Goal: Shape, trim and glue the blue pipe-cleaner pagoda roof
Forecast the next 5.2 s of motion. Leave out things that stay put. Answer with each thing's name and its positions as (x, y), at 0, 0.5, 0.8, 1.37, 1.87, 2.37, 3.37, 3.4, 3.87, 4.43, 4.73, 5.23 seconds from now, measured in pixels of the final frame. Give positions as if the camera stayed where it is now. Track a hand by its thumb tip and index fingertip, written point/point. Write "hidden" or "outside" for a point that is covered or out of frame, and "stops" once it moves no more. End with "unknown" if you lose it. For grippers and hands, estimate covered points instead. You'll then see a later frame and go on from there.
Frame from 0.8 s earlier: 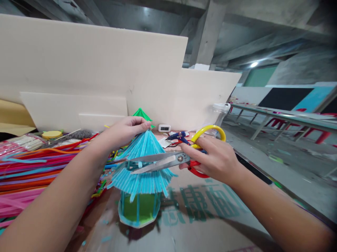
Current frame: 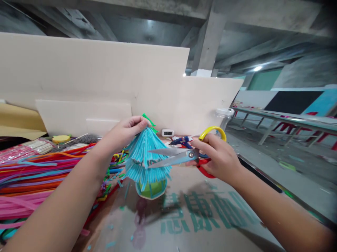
blue pipe-cleaner pagoda: (148, 162) (149, 167) (148, 163) (155, 162) (155, 161) (154, 148) (152, 152) (151, 153) (151, 152) (151, 149) (152, 148) (153, 151)
scissors with yellow and red handles: (193, 154) (192, 158) (199, 150) (184, 164) (202, 173) stops
left hand: (152, 122)/(149, 129) (154, 122)/(151, 130) (152, 123)/(150, 130) (157, 130)/(158, 131) (150, 172)/(137, 137) unknown
right hand: (189, 158)/(191, 145) (198, 151)/(190, 146) (192, 152)/(193, 139) (181, 167)/(176, 158) (180, 157)/(174, 149) (163, 153)/(160, 151) (160, 161)/(160, 162) (160, 162)/(160, 162) (160, 163)/(158, 162) (163, 158)/(160, 157) (164, 157)/(160, 157) (162, 161)/(161, 160)

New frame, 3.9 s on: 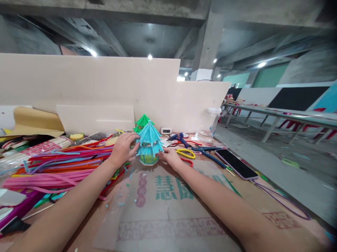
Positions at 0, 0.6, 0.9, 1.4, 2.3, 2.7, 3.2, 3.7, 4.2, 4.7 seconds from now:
left hand: (139, 143)/(140, 138) (141, 137)/(139, 132) (142, 136)/(139, 131) (144, 144)/(143, 134) (140, 134)/(141, 133) (140, 165)/(139, 160) (147, 150)/(147, 147) (137, 148)/(133, 151) (148, 146)/(145, 139) (146, 144)/(144, 141)
right hand: (157, 153)/(155, 152) (158, 148)/(157, 148) (159, 147)/(157, 147) (158, 151)/(158, 151) (162, 146)/(162, 144) (159, 151)/(158, 150) (159, 148)/(158, 150) (158, 150)/(158, 150) stops

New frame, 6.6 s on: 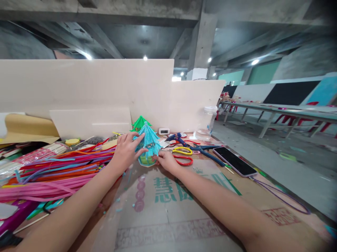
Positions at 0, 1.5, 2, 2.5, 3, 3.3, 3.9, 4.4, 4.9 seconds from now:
blue pipe-cleaner pagoda: (147, 145) (143, 149) (144, 149) (146, 150) (143, 149) (145, 153) (146, 154) (146, 153) (142, 150)
scissors with yellow and red handles: (177, 152) (177, 152) (177, 153) (177, 154) (187, 140) (183, 145) (180, 146) (181, 146) (184, 139)
left hand: (146, 149)/(144, 134) (143, 128)/(145, 127) (148, 127)/(148, 129) (144, 122)/(144, 124) (142, 120)/(142, 124) (143, 121)/(142, 124) (145, 122)/(143, 126) (144, 121)/(142, 126) (147, 128)/(144, 130)

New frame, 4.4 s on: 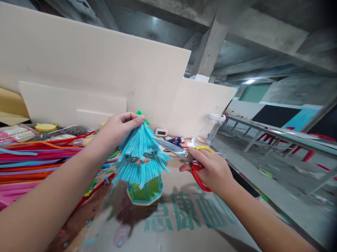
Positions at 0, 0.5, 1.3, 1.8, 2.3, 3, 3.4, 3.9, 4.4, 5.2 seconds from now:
blue pipe-cleaner pagoda: (143, 162) (136, 156) (142, 155) (152, 159) (155, 163) (154, 162) (155, 162) (152, 161) (146, 168) (145, 172)
scissors with yellow and red handles: (190, 157) (193, 149) (181, 161) (184, 172) stops
left hand: (147, 118)/(142, 123) (149, 127)/(143, 129) (146, 120)/(143, 128) (159, 129)/(153, 134) (164, 134)/(157, 138) (161, 131)/(155, 136) (157, 129)/(155, 131) (160, 134)/(161, 131) (161, 134)/(154, 136) (164, 134)/(155, 137)
right hand: (182, 166)/(187, 151) (186, 157)/(191, 146) (180, 168)/(177, 153) (177, 159)/(176, 160) (174, 163)/(176, 168) (176, 162)/(174, 168) (179, 159)/(174, 164) (176, 163)/(171, 160) (172, 168)/(173, 164) (178, 172)/(174, 166)

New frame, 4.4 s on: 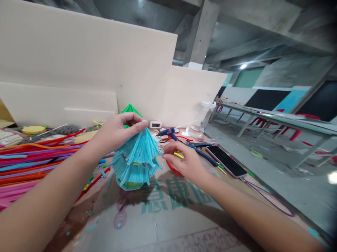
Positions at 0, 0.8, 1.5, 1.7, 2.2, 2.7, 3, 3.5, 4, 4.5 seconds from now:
blue pipe-cleaner pagoda: (137, 158) (136, 162) (139, 164) (138, 163) (139, 163) (137, 154) (144, 161) stops
left hand: (149, 124)/(144, 127) (151, 124)/(144, 128) (155, 127)/(146, 131) (152, 126)/(144, 129) (150, 125)/(142, 129) (142, 119)/(133, 123) (152, 125)/(142, 129) (152, 125)/(142, 128) (153, 125)/(142, 129) (156, 128)/(143, 131)
right hand: (163, 155)/(165, 152) (168, 158)/(164, 153) (173, 159)/(163, 166) (170, 158)/(163, 157) (170, 158)/(166, 158) (165, 156)/(164, 151) (169, 158)/(165, 154) (173, 153)/(168, 149) (163, 168)/(163, 163) (169, 163)/(162, 166)

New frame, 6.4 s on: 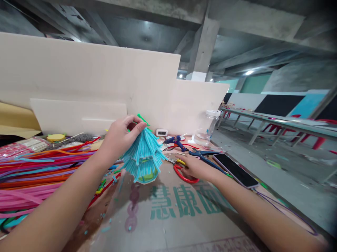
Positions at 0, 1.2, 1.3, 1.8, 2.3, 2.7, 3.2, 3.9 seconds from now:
blue pipe-cleaner pagoda: (144, 155) (141, 165) (141, 166) (142, 165) (141, 167) (142, 161) (140, 158) (140, 161)
scissors with yellow and red handles: hidden (182, 153) (182, 153) (182, 154) (178, 160) (182, 153) (175, 161) (174, 161)
left hand: (146, 124)/(143, 127) (139, 117)/(135, 126) (140, 118)/(136, 126) (141, 118)/(136, 126) (142, 120)/(137, 128) (142, 120)/(138, 127) (145, 125)/(142, 129) (148, 134)/(147, 136)

